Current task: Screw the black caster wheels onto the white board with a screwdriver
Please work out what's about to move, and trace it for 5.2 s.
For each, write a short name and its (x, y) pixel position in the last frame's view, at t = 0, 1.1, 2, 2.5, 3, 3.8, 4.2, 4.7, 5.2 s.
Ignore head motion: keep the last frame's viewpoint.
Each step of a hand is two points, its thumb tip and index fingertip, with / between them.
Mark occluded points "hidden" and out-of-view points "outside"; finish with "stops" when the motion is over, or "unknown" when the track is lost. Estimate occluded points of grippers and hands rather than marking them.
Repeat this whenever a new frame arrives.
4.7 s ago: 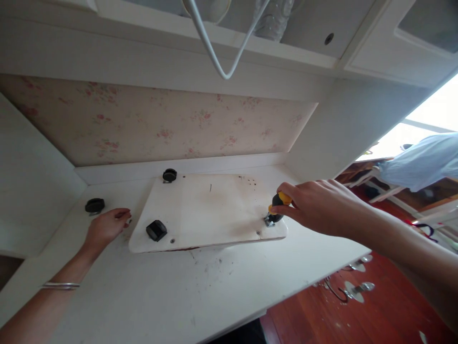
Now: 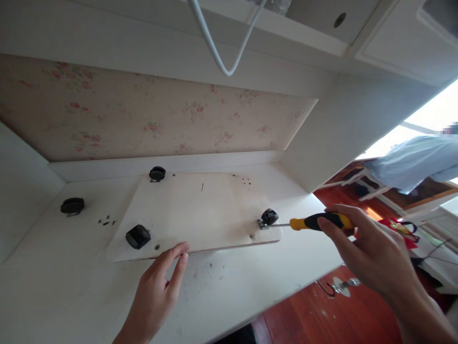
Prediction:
yellow and black screwdriver: (313, 223) (300, 204) (285, 205) (292, 209) (294, 208) (290, 211) stops
left hand: (186, 259)/(188, 248) (189, 266)/(198, 253) stops
right hand: (324, 220)/(327, 214) (304, 193)/(310, 195) (282, 202)/(287, 194) (287, 207)/(301, 202) (286, 205)/(292, 191) (285, 203)/(300, 198) (285, 206)/(290, 192) (289, 214)/(303, 210) (284, 212)/(296, 194)

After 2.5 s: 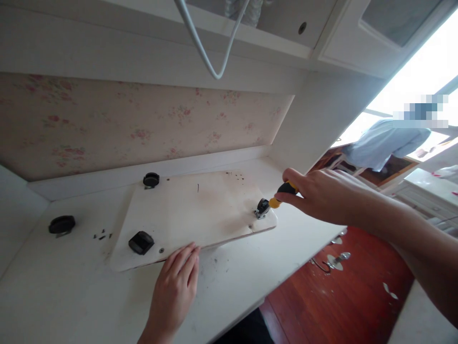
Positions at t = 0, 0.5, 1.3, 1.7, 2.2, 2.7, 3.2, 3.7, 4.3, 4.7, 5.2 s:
yellow and black screwdriver: (282, 194) (283, 193) (281, 196) (282, 194) (283, 199) (281, 196) (278, 200) (276, 196) (278, 197) (278, 194) (270, 193)
right hand: (277, 192)/(289, 187) (277, 190)/(281, 178) (276, 189)/(288, 183) (276, 192)/(279, 179) (280, 199)/(292, 194) (276, 197)/(284, 181) (274, 194)/(286, 192) (270, 199)/(276, 185) (272, 199)/(279, 187) (271, 197)/(268, 175) (276, 190)/(264, 172)

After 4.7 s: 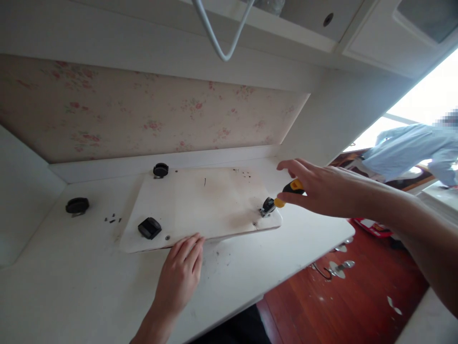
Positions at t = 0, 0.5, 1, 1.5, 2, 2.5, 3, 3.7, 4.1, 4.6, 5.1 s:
yellow and black screwdriver: (288, 192) (280, 190) (289, 189) (291, 185) (294, 184) (294, 187) (293, 186) (292, 187) (293, 187) (289, 186) (287, 185)
small dark screw: (263, 214) (267, 213) (281, 210) hidden hidden hidden hidden hidden hidden hidden (282, 215)
left hand: (199, 251)/(207, 239) (200, 251)/(208, 239) (251, 225)/(252, 213) (290, 197)/(290, 185) (293, 201)/(294, 192) (292, 201)/(291, 194) (290, 202)/(287, 200) (287, 201)/(286, 197) (288, 202)/(287, 199) (288, 204)/(284, 202) (286, 201)/(287, 197)
right hand: (280, 194)/(279, 172) (286, 187)/(275, 169) (292, 184)/(280, 167) (305, 186)/(290, 165) (296, 184)/(288, 175) (299, 181)/(292, 175) (300, 187)/(291, 171) (294, 186)/(289, 170) (297, 189)/(290, 173) (296, 188)/(287, 173) (294, 184)/(287, 170)

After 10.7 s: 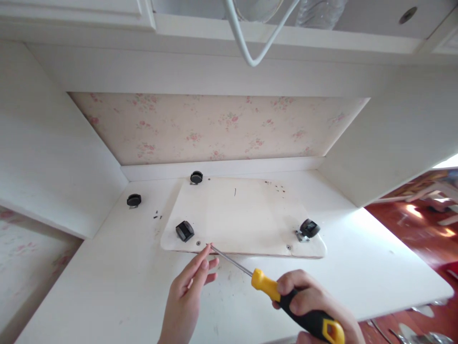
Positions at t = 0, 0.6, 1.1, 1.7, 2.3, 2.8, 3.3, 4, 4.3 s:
yellow and black screwdriver: (365, 305) (419, 315) (440, 322) (400, 276) (447, 246) (397, 229) (390, 225) (362, 207) (354, 204)
small dark screw: (211, 247) (303, 235) (324, 236) (322, 225) (350, 227) (342, 240) (345, 246) (346, 251) (334, 246)
left hand: (207, 261)/(209, 246) (232, 269)/(232, 254) (242, 261)/(239, 250) (241, 260)/(238, 247) (242, 259)/(242, 248) (243, 261)/(242, 250) (242, 262)/(242, 250) stops

